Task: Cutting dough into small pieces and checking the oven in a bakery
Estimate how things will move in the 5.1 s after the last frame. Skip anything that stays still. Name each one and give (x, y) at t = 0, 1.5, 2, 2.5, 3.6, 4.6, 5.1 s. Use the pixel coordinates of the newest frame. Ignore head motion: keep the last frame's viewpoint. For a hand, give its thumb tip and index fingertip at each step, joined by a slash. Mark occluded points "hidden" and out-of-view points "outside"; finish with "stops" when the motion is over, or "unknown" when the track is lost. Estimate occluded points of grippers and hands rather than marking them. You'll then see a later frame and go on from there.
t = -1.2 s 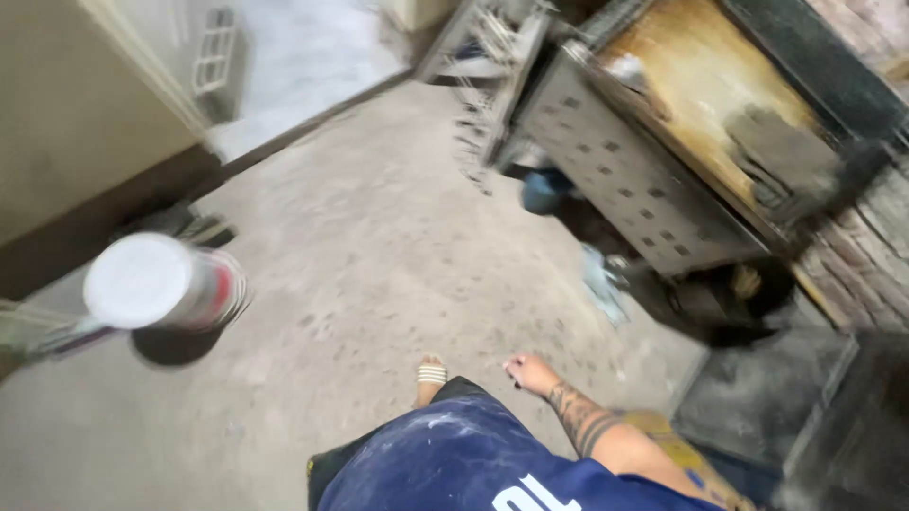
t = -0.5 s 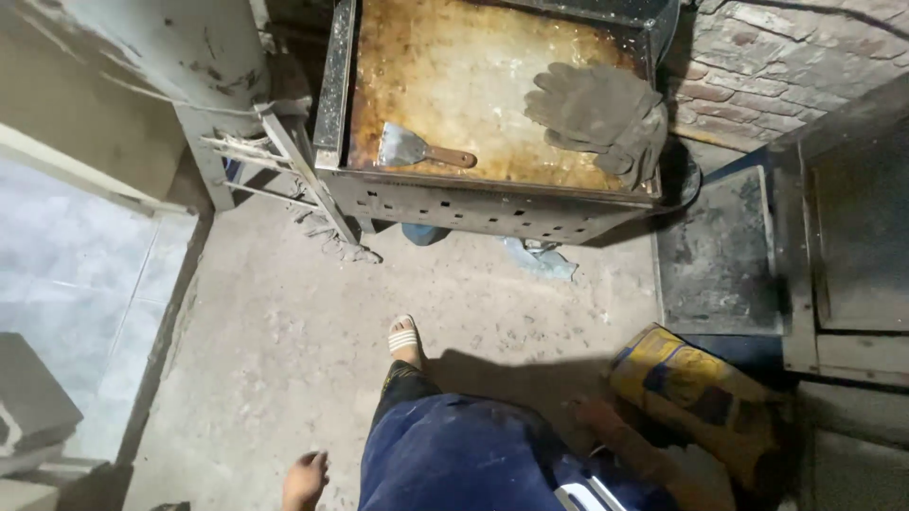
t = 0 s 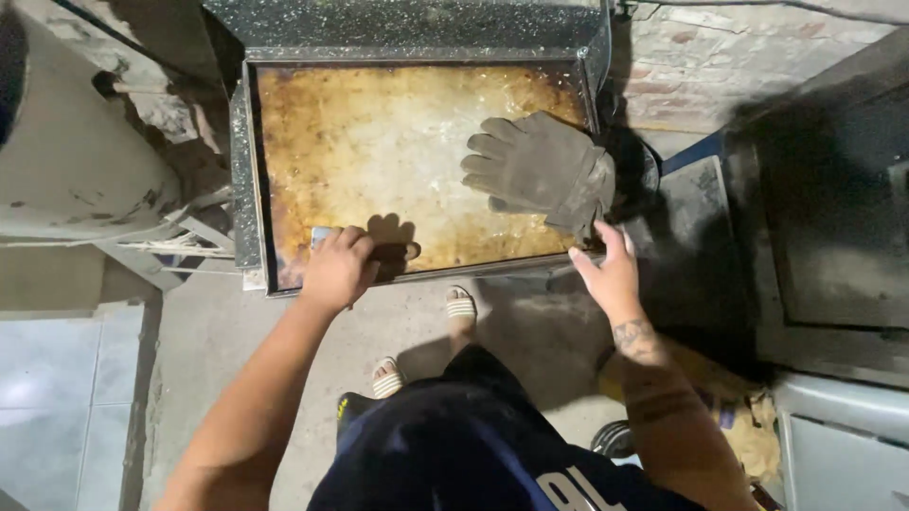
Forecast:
stained metal baking tray: (419, 168) (419, 168) (419, 168) (419, 168) (419, 168) (420, 165) (456, 179)
pair of gray work gloves: (543, 170) outside outside outside hidden hidden hidden
metal scraper with wooden handle: (361, 246) hidden hidden hidden (648, 471) hidden hidden
right hand: (573, 251)/(599, 223) outside outside outside (656, 484)/(650, 491) (608, 228)/(612, 228) (638, 231)/(647, 242)

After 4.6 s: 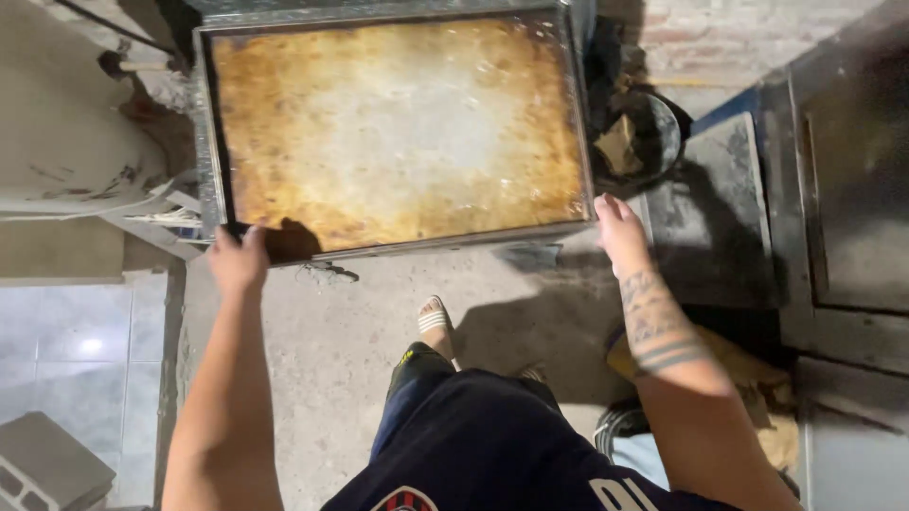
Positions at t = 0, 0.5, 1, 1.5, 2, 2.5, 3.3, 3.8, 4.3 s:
stained metal baking tray: (395, 132) (415, 148) (713, 282) (528, 373) (434, 314) (373, 268) (383, 255) stops
left hand: (257, 226)/(220, 228) (244, 240)/(243, 260) (425, 406)/(422, 392) outside outside/(303, 508) outside (326, 356)/(326, 345) unknown
right hand: (595, 197)/(604, 196) (615, 200)/(631, 212) (865, 408)/(876, 415) (582, 458)/(592, 448) (500, 361)/(502, 354) (407, 279)/(413, 253) outside outside outside

